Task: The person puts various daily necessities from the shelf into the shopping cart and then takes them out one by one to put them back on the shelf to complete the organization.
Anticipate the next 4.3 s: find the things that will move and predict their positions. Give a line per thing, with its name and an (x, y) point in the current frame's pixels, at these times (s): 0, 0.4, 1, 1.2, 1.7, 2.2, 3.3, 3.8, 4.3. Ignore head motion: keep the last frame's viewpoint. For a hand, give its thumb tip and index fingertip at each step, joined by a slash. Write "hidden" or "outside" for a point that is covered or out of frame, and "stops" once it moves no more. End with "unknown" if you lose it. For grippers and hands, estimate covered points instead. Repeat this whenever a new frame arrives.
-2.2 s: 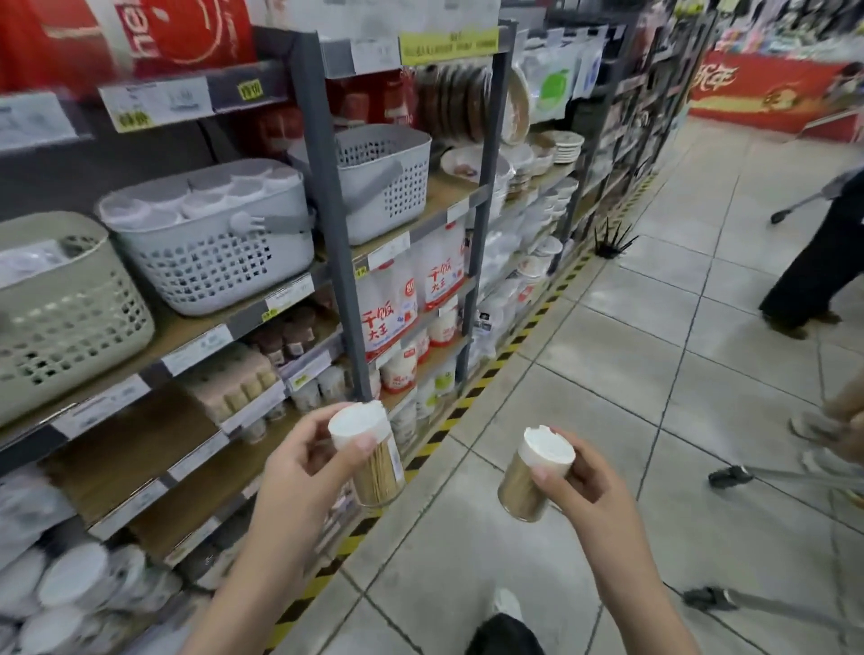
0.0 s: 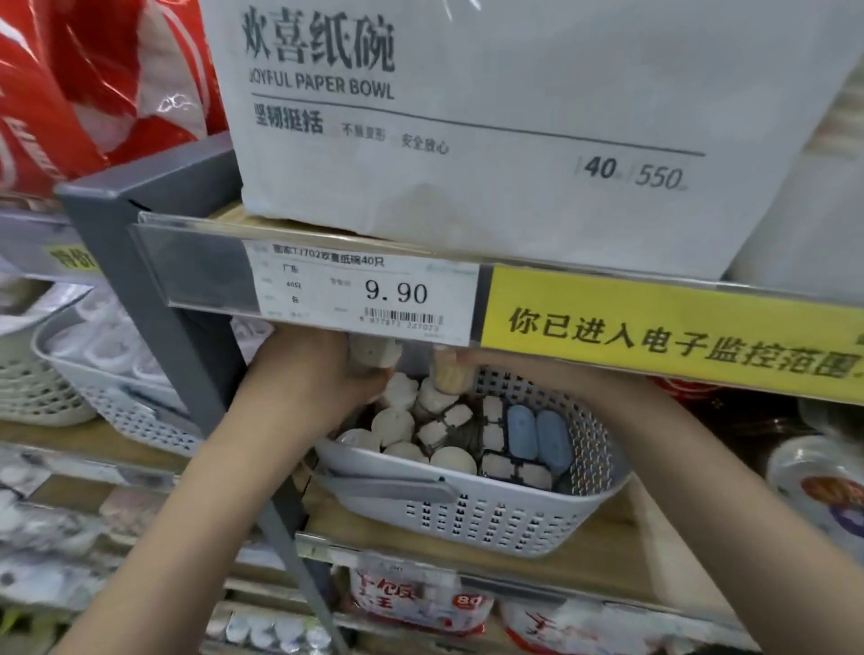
toothpick jar with white lid: (374, 351) (373, 378) (368, 393) (368, 394) (368, 393) (320, 425) hidden hidden hidden
left hand: (386, 370)/(370, 318) (377, 400)/(391, 343) (354, 383)/(364, 359) (351, 381)/(353, 361) (358, 367)/(364, 346) (269, 572)/(277, 515) unknown

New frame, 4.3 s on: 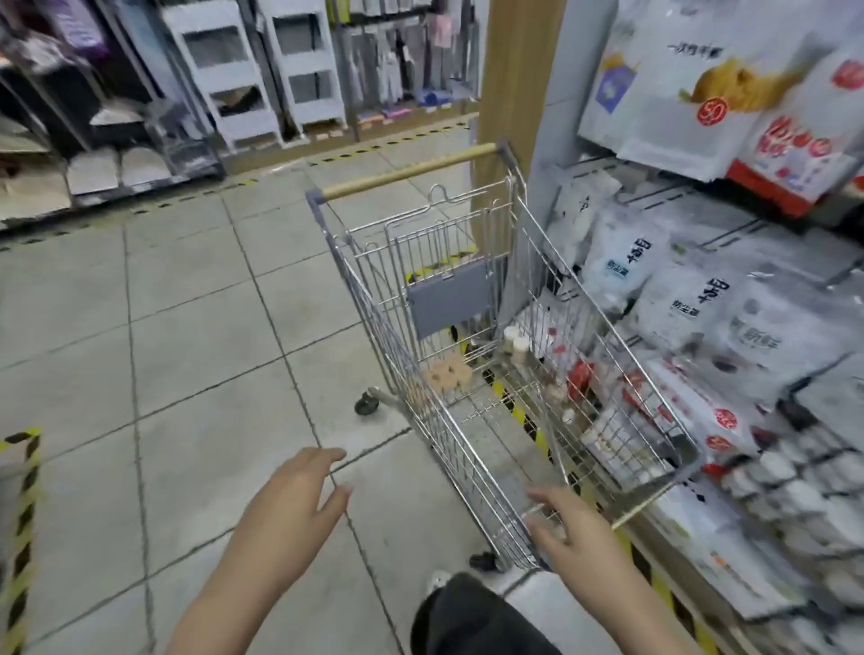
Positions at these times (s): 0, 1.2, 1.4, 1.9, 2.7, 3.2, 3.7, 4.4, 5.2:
toothpick jar with white lid: (510, 338) (510, 338) (510, 338) (513, 337) (504, 353) (535, 293) (590, 313) outside hidden
toothpick jar with white lid: (521, 350) (521, 350) (521, 350) (521, 350) (527, 363) (569, 315) (628, 381) outside hidden
left hand: (348, 474)/(346, 442) (463, 297)/(468, 300) (475, 312)/(476, 314) (508, 329)/(522, 322) (507, 344)/(513, 333) (534, 284)/(552, 264) (595, 291)/(615, 282) outside unknown
right hand: (525, 514)/(518, 485) (506, 353)/(509, 356) (500, 355)/(501, 357) (514, 347)/(533, 343) (519, 356)/(537, 355) (561, 302)/(582, 308) (624, 352)/(659, 382) unknown

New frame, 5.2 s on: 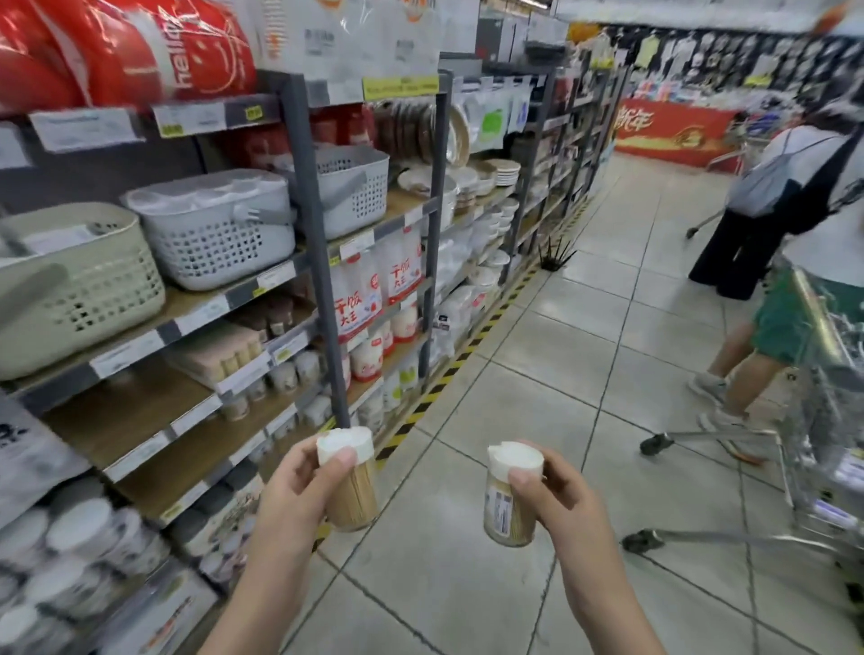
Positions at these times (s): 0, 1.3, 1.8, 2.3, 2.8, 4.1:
toothpick jar with white lid: (350, 478) (379, 185) (353, 135) (334, 153) (325, 173) (336, 159)
toothpick jar with white lid: (512, 493) (428, 177) (396, 135) (352, 146) (312, 177) (330, 157)
left hand: (347, 456)/(350, 435) (383, 170)/(369, 175) (354, 122)/(342, 125) (340, 144)/(319, 140) (329, 167)/(311, 163) (335, 159)/(323, 154)
right hand: (515, 480)/(506, 450) (427, 169)/(421, 170) (399, 127)/(389, 127) (345, 145)/(344, 132) (314, 174)/(300, 180) (336, 148)/(328, 153)

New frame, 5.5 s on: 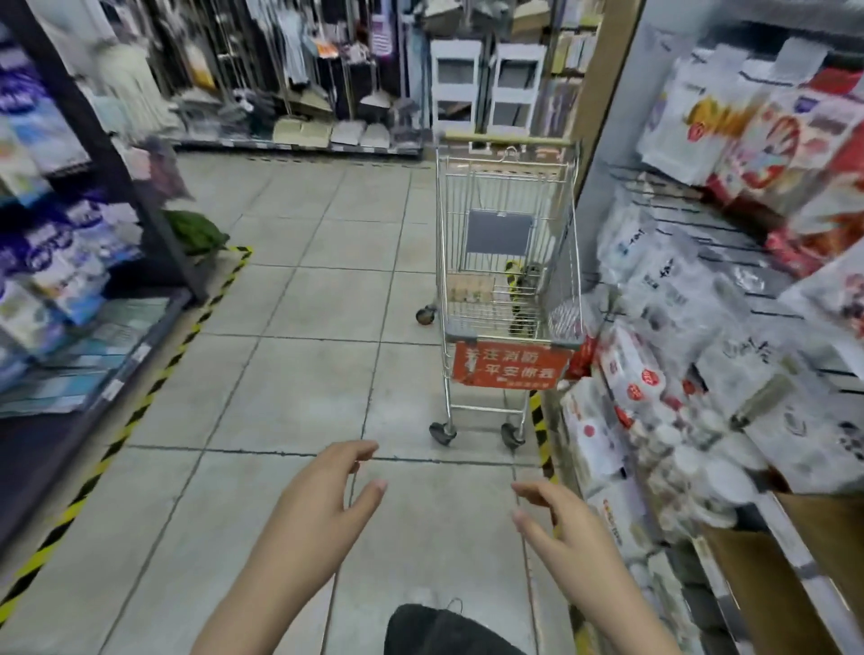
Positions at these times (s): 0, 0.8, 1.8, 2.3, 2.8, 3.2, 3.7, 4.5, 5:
clear bamboo toothpick jar with green label: hidden hidden (481, 282) (481, 282) (481, 282) (483, 283) (486, 284) (501, 212) (485, 177)
clear bamboo toothpick jar with green label: hidden hidden (482, 284) (482, 284) (482, 284) (481, 290) (486, 298) (496, 234) (453, 191)
left hand: (382, 476)/(382, 440) (290, 238)/(289, 234) (434, 178)/(440, 180) (480, 227)/(481, 231) (494, 259)/(489, 262) (491, 276)/(494, 281) (485, 281)/(491, 284) (495, 214)/(510, 207) (479, 181)/(499, 174)
right hand: (508, 504)/(505, 482) (397, 262)/(398, 257) (466, 218)/(470, 219) (476, 257)/(477, 264) (481, 280)/(490, 284) (477, 292)/(491, 290) (479, 294)/(492, 299) (491, 229)/(498, 239) (451, 186)/(461, 201)

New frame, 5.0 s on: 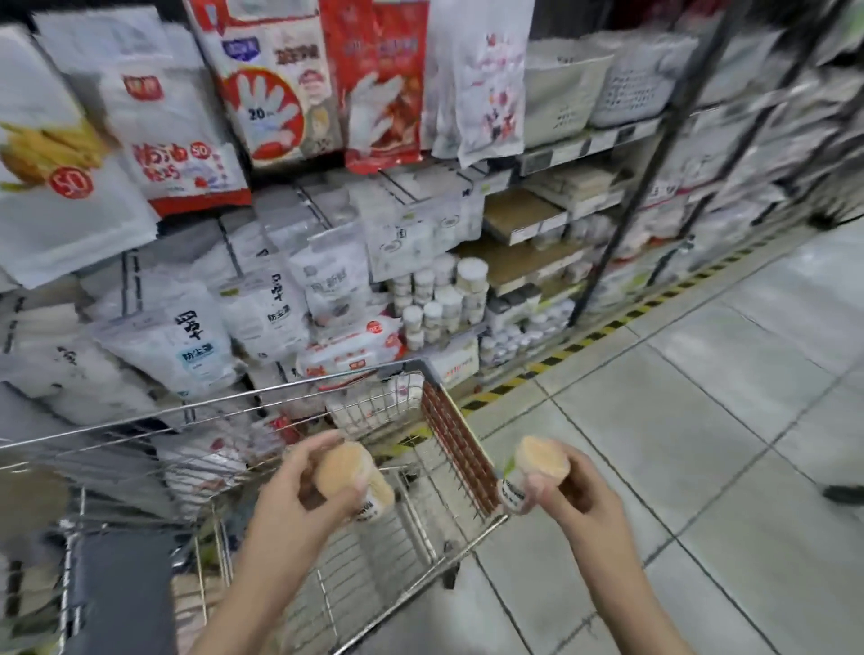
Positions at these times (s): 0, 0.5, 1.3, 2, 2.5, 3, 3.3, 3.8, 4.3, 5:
clear bamboo toothpick jar with green label: (355, 481) (749, 449) (843, 195) (844, 103) (811, 60) outside outside (757, 11) (743, 25) (732, 31)
clear bamboo toothpick jar with green label: (532, 474) outside outside outside (858, 66) (836, 8) outside (761, 15) (732, 43) (736, 40)
left hand: (367, 493)/(351, 441) (742, 446)/(733, 416) (855, 188)/(822, 190) (836, 98)/(817, 102) (805, 57)/(781, 64) outside/(789, 3) outside (751, 18)/(732, 10) (732, 35)/(722, 26) (726, 44)/(711, 45)
right hand: (522, 486)/(529, 453) outside outside outside outside/(842, 65) (841, 10)/(822, 9) outside (750, 27)/(751, 11) (733, 53)/(713, 48) (735, 48)/(715, 46)

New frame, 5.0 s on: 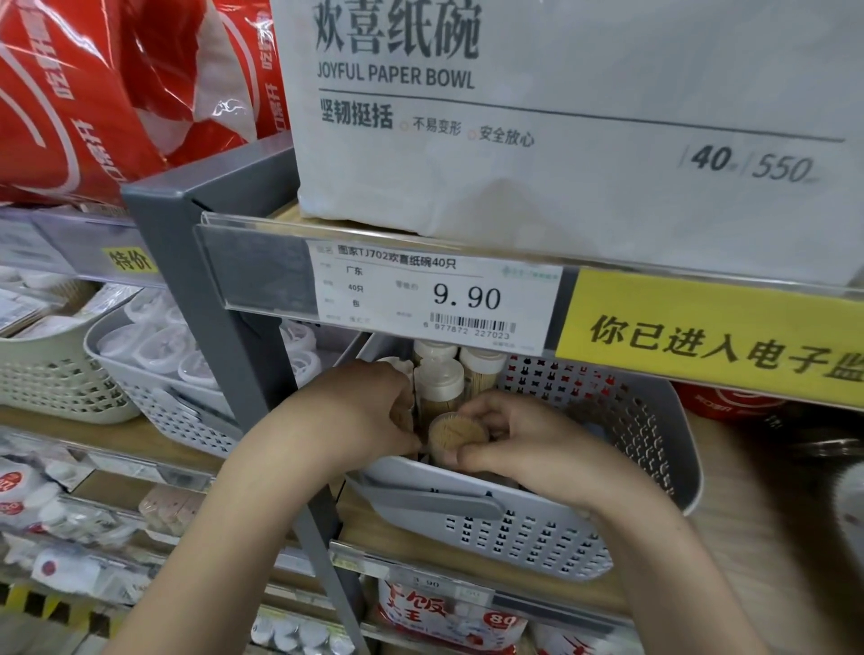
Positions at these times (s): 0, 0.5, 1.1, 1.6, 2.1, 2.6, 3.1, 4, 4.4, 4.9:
clear bamboo toothpick jar with green label: (404, 412) (399, 418) (402, 425) (362, 446) hidden hidden hidden hidden hidden hidden
clear bamboo toothpick jar with green label: (456, 439) (448, 444) (444, 449) (417, 475) hidden hidden hidden hidden hidden hidden
left hand: (427, 432)/(414, 408) (418, 421)/(409, 423) (386, 422)/(408, 401) (209, 611)/(225, 562) unknown
right hand: (437, 458)/(442, 416) (438, 458)/(428, 420) (439, 433)/(427, 413) (284, 562)/(256, 528) outside outside unknown

